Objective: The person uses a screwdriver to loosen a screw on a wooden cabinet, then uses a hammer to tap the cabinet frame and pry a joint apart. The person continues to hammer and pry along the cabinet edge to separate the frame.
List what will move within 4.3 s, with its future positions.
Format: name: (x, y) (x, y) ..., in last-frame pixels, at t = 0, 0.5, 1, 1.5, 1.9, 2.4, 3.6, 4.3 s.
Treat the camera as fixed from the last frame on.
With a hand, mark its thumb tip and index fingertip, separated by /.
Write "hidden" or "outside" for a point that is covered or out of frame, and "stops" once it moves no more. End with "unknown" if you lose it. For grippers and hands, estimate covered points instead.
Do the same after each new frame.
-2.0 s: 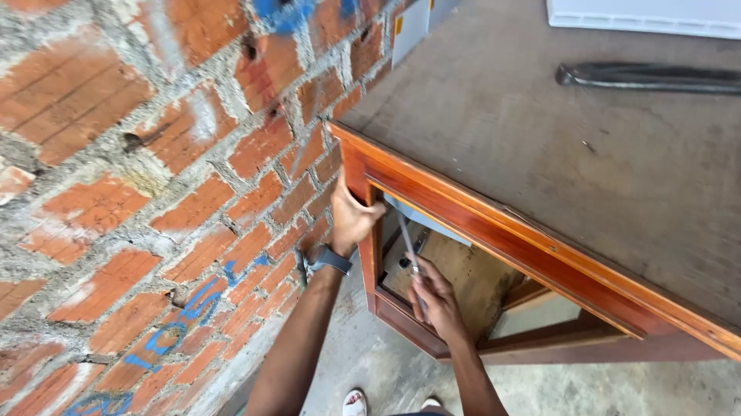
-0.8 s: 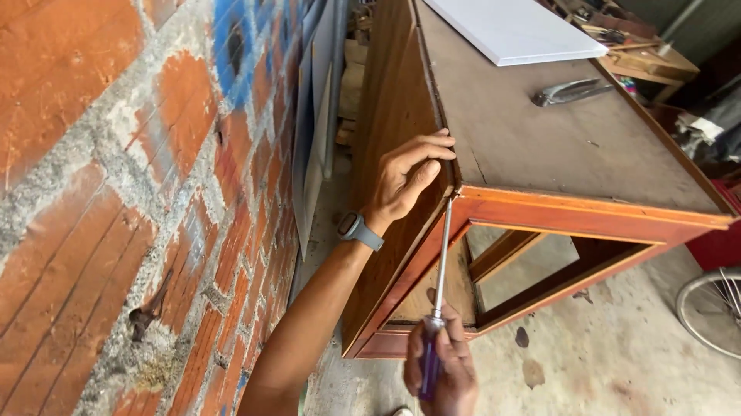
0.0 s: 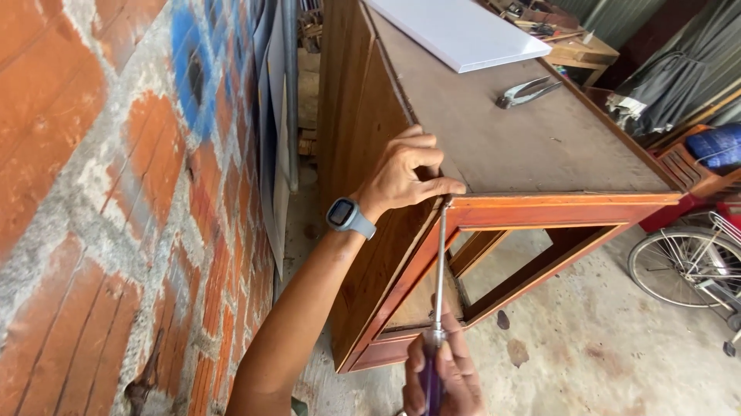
purple-handled screwdriver: (435, 329) (452, 325) (437, 321) (485, 319) (424, 334) (476, 331) (393, 363) (408, 369)
wooden cabinet back panel: (376, 237) (384, 232) (386, 238) (384, 244) (382, 243) (386, 237) stops
left hand: (462, 192)/(418, 180) (451, 202)/(418, 184) (454, 203)/(416, 183) (455, 205)/(418, 183) (454, 203)/(416, 185) (454, 206)/(418, 184) (462, 204)/(421, 184) (460, 203)/(420, 185)
right hand: (441, 351)/(437, 299) (464, 347)/(448, 288) (438, 340)/(440, 281) (500, 350)/(476, 291) (428, 347)/(429, 303) (489, 351)/(467, 300) (391, 372)/(398, 338) (407, 382)/(417, 340)

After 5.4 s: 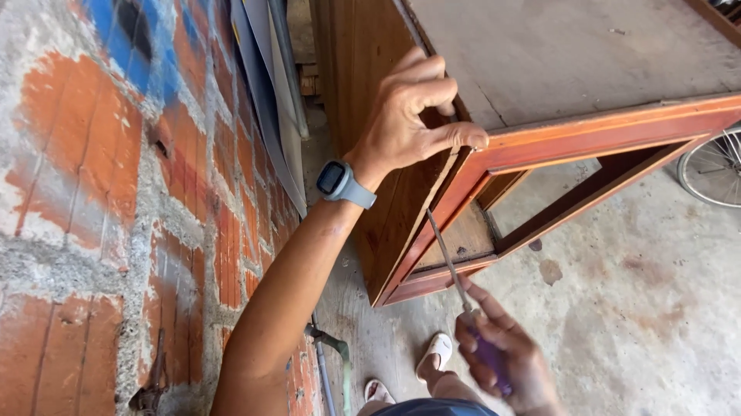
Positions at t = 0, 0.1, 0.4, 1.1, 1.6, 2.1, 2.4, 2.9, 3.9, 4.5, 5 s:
purple-handled screwdriver: (468, 309) (479, 306) (479, 302) (410, 319) (453, 314) (454, 312) (416, 318) (463, 308) (447, 310) (430, 314) (413, 320)
wooden cabinet back panel: (396, 196) (399, 195) (399, 200) (402, 199) (409, 197) (409, 206) (410, 206) (407, 183) (410, 191) (395, 193) (393, 192)
left hand: (481, 148)/(432, 123) (485, 146)/(432, 119) (490, 146)/(434, 122) (490, 145)/(435, 123) (485, 147)/(434, 127) (491, 143)/(434, 123) (489, 140)/(434, 125) (505, 148)/(483, 94) (499, 151)/(481, 97) (499, 147)/(472, 102) (508, 151)/(475, 136)
right hand: (475, 323)/(454, 281) (490, 321)/(467, 278) (492, 322)/(469, 281) (408, 327)/(415, 290) (458, 324)/(442, 290) (459, 323)/(443, 291) (416, 324)/(414, 296) (469, 314)/(450, 291) (451, 315)/(436, 289) (433, 322)/(425, 294) (414, 323)/(411, 299)

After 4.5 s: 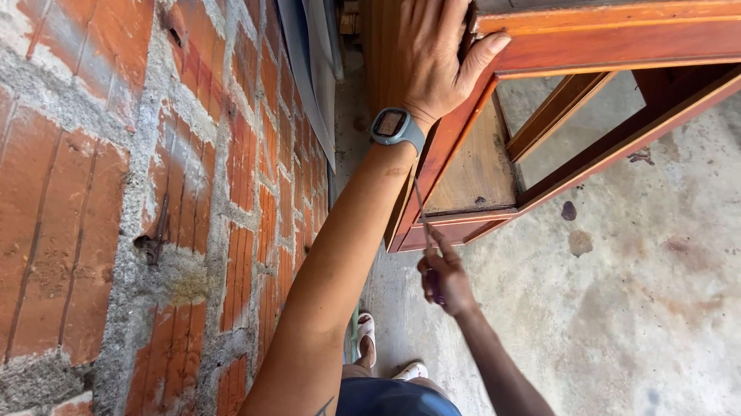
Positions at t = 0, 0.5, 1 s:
purple-handled screwdriver: (428, 243) (412, 248) (453, 241)
left hand: (504, 40)/outside (505, 32)/(477, 24) (509, 37)/(477, 30)
right hand: (430, 250)/(427, 225) (413, 250)/(414, 229) (455, 246)/(442, 226)

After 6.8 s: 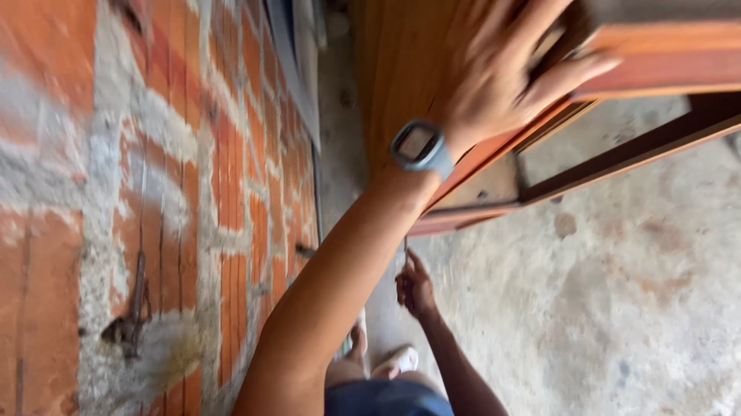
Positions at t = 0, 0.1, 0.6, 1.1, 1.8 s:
purple-handled screwdriver: (408, 260) (412, 255) (421, 256) (536, 258) outside
wooden cabinet back panel: (417, 92) (438, 55) (431, 57) (423, 53) (440, 49)
left hand: (609, 53)/outside (595, 65)/outside (525, 99)/outside (527, 107)/outside (576, 69)/outside
right hand: (408, 261)/(407, 246) (413, 262)/(410, 245) (418, 258)/(416, 244) (557, 312)/(589, 261) outside

